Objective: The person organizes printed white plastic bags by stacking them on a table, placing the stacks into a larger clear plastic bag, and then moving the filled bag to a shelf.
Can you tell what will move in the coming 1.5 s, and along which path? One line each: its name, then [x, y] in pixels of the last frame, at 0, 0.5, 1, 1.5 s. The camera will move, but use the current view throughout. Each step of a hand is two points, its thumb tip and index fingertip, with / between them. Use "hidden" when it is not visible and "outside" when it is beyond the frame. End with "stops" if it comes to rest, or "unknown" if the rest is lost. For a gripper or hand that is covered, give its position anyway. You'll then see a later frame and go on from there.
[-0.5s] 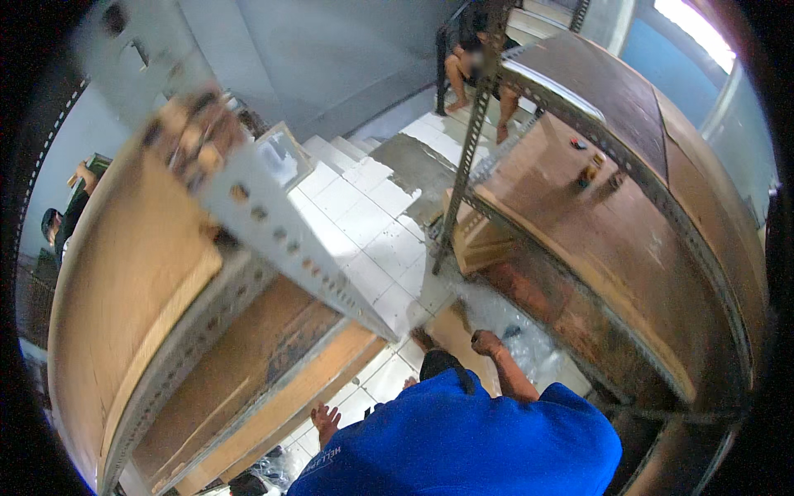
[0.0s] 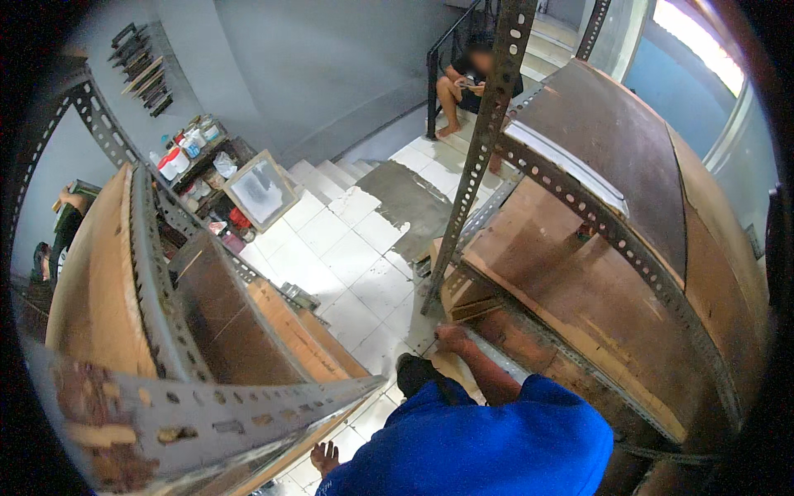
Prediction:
left hand: [309, 445]/[314, 441] [303, 426]/[310, 420] [311, 341]/[322, 340] [308, 319]/[321, 325]
right hand: [436, 341]/[438, 337] [376, 308]/[372, 306] [396, 275]/[393, 270] [402, 274]/[400, 271]

